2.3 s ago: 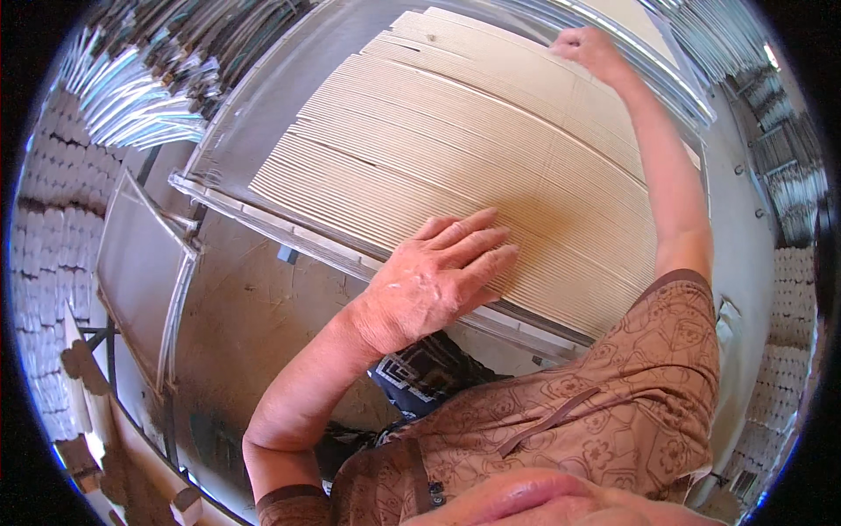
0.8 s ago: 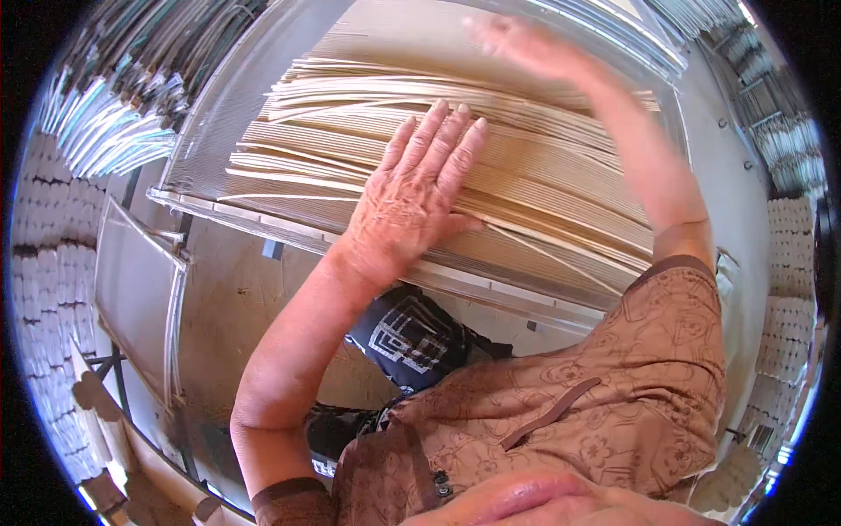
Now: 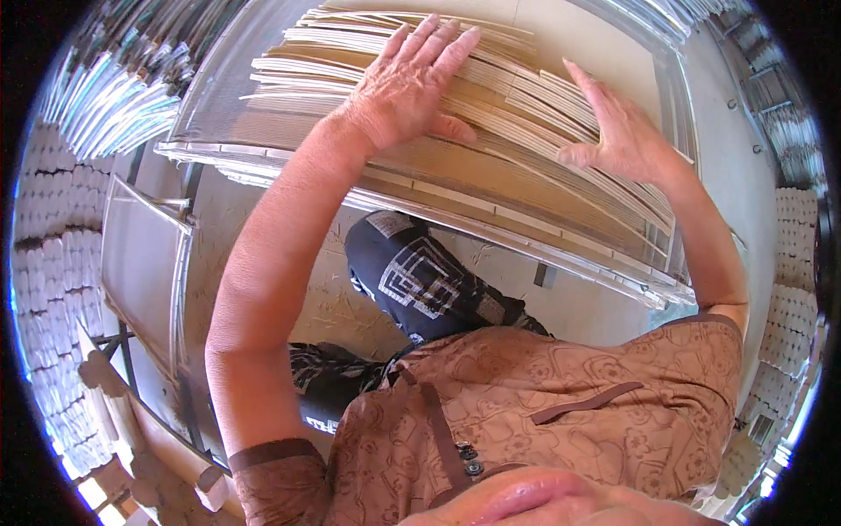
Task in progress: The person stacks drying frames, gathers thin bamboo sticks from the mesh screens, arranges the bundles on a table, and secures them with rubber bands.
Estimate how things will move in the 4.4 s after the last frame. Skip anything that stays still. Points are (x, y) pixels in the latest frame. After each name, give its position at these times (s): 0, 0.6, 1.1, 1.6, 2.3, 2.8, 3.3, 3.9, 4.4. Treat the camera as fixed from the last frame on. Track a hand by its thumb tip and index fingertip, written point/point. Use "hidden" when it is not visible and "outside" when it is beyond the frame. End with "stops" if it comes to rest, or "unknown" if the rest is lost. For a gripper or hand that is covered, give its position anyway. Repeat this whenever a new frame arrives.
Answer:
bunch of thin bamboo sticks: (480, 99) (465, 78) (468, 67) (469, 54) (466, 35) (377, 33) (425, 55) (453, 59) (427, 69)
left hand: (467, 122)/(477, 28) (471, 53)/(440, 4) (419, 110)/(432, 29) (440, 74)/(415, 29) (447, 59)/(405, 23) (393, 60)/(350, 26) (495, 119)/(473, 69) (485, 130)/(485, 42) (489, 151)/(462, 48)
right hand: (556, 157)/(569, 66) (559, 151)/(554, 61) (557, 121)/(557, 53) (539, 96)/(561, 63) (513, 64)/(544, 43) (566, 76)/(563, 39) (425, 36)/(420, 2) (625, 50)/(606, 44) (587, 17)/(574, 25)

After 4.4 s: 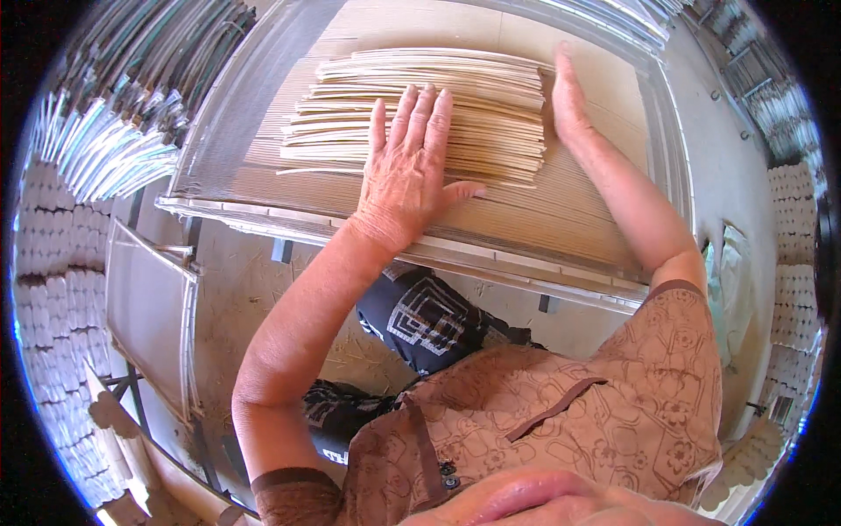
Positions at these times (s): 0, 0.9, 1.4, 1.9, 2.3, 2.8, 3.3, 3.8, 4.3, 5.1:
bunch of thin bamboo sticks: (420, 114) (426, 107) (429, 103) (177, 297) (216, 519) outside outside outside stops
left hand: (486, 192)/(453, 92) (421, 148)/(435, 140) (471, 123)/(438, 125) (218, 344)/(200, 320) outside/(224, 516) outside outside outside outside outside
right hand: (572, 43)/(559, 50) (439, 48)/(456, 48) (479, 90)/(465, 70) (204, 293)/(200, 239) outside/(205, 506) outside outside/(233, 520) (253, 482)/(239, 473) (256, 461)/(244, 447) (262, 403)/(241, 381)

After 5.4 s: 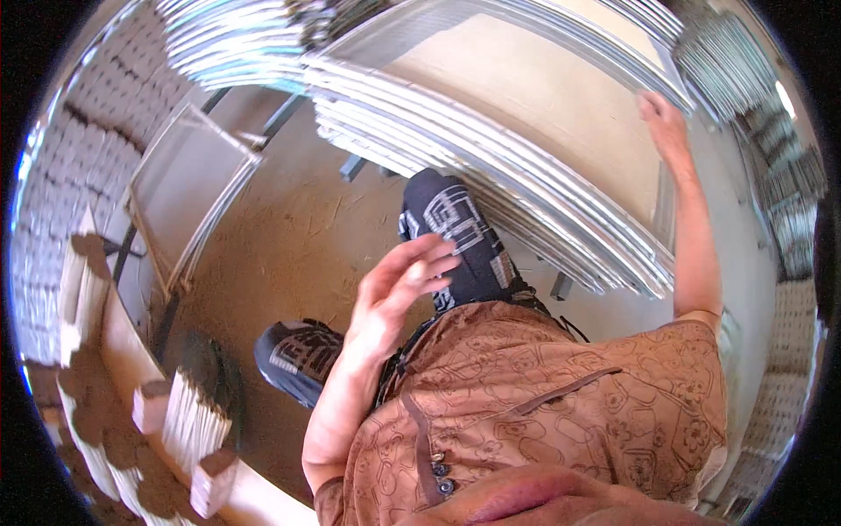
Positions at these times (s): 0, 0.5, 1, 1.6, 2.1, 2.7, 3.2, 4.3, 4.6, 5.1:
bunch of thin bamboo sticks: hidden hidden (532, 90) (532, 90) (532, 90) (532, 90) (532, 90) (503, 103) (515, 107) (523, 120)
metal mesh drying frame: (532, 105) (556, 107) (541, 50) (197, 89) (194, 166) (202, 193) (195, 169) stops
left hand: (417, 263)/(432, 240) (537, 161)/(542, 177) (488, 167)/(494, 150) (172, 212)/(193, 213) (169, 232)/(180, 237) (180, 272)/(173, 278) (394, 138)/(406, 106) (524, 151)/(545, 112) (531, 141)/(550, 84) (537, 133)/(541, 64)
right hand: (642, 107)/(646, 100) (691, 209)/(688, 222) (720, 175)/(708, 173) (258, 109)/(264, 99) (307, 157)/(314, 142) (304, 179)/(304, 164) (486, 44)/(492, 39) (519, 61)/(532, 57) (512, 66)/(511, 77) (587, 116)/(592, 117)

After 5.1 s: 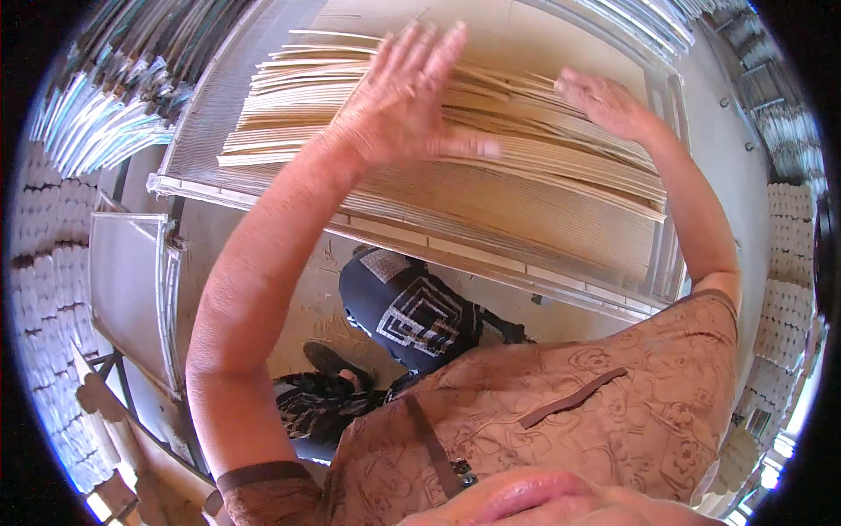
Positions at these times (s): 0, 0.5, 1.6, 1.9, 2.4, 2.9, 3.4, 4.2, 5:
bunch of thin bamboo sticks: (453, 121) (464, 118) (451, 110) (451, 109) (458, 96) (460, 72) (450, 54) (363, 62) (422, 98)
left hand: (479, 158)/(463, 29) (446, 72)/(441, 38) (387, 141)/(378, 90) (376, 127)/(367, 76) (422, 123)/(448, 36) (420, 115)/(419, 35) (416, 97)/(380, 41) (381, 84)/(331, 53) (437, 180)/(426, 79)
right hand: (556, 88)/(559, 76) (557, 183)/(551, 80) (558, 168)/(543, 75) (550, 165)/(541, 74) (534, 145)/(533, 65) (520, 108)/(538, 74) (495, 80)/(511, 50) (535, 75)/(536, 46) outside

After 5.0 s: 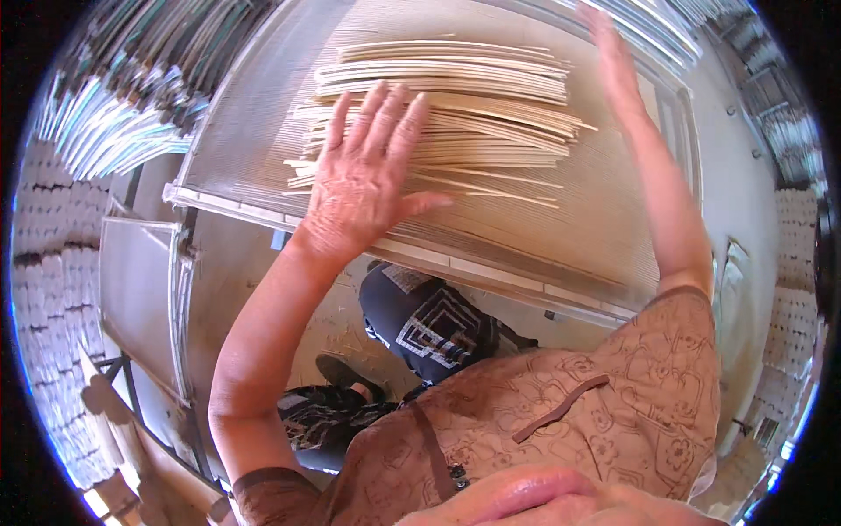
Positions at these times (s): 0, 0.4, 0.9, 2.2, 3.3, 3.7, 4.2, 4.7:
bunch of thin bamboo sticks: (440, 116) (435, 114) (429, 121) (203, 492) outside stops
left hand: (455, 197)/(445, 98) (482, 191)/(465, 89) (412, 206)/(434, 189) (216, 517)/(205, 490) outside outside outside (315, 436)/(322, 388)
right hand: (561, 9)/(563, 6) (596, 60)/(571, 47) (451, 26)/(475, 39) (202, 498)/(179, 467) (202, 504)/(189, 485) (228, 503)/(219, 478) (213, 498)/(198, 474) (611, 116)/(600, 91)

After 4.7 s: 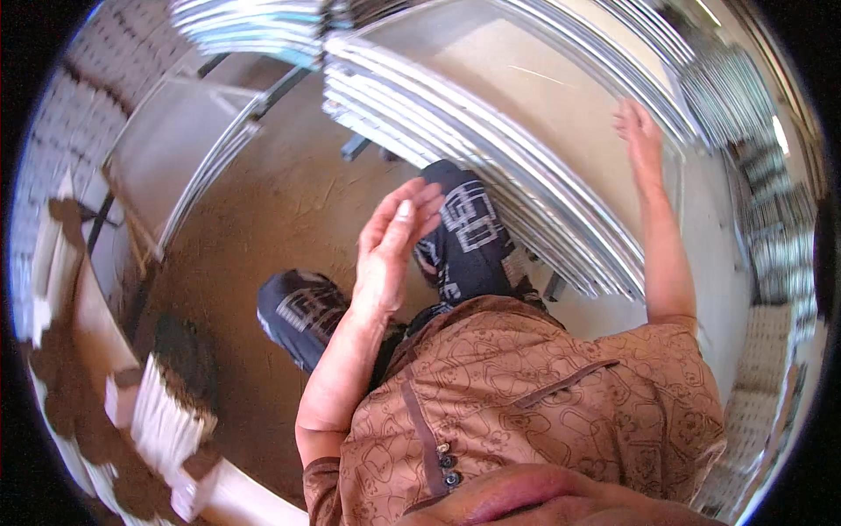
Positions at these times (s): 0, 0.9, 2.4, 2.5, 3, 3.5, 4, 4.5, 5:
metal mesh drying frame: (545, 99) (556, 98) (181, 123) (182, 122) (194, 151) (195, 145) (174, 166) (178, 168) (193, 134)
left hand: (408, 203)/(421, 184) (523, 189)/(526, 197) (144, 200)/(156, 209) (144, 197)/(155, 206) (145, 251)/(160, 253) (174, 230)/(184, 222) (150, 250)/(157, 252) (179, 206)/(188, 211) (242, 160)/(244, 166)
right hand: (627, 112)/(624, 108) (710, 248)/(700, 250) (340, 119)/(341, 116) (338, 124)/(339, 120) (330, 146)/(332, 131) (327, 170)/(324, 155) (332, 174)/(329, 164) (334, 181)/(330, 172) (360, 159)/(349, 140)

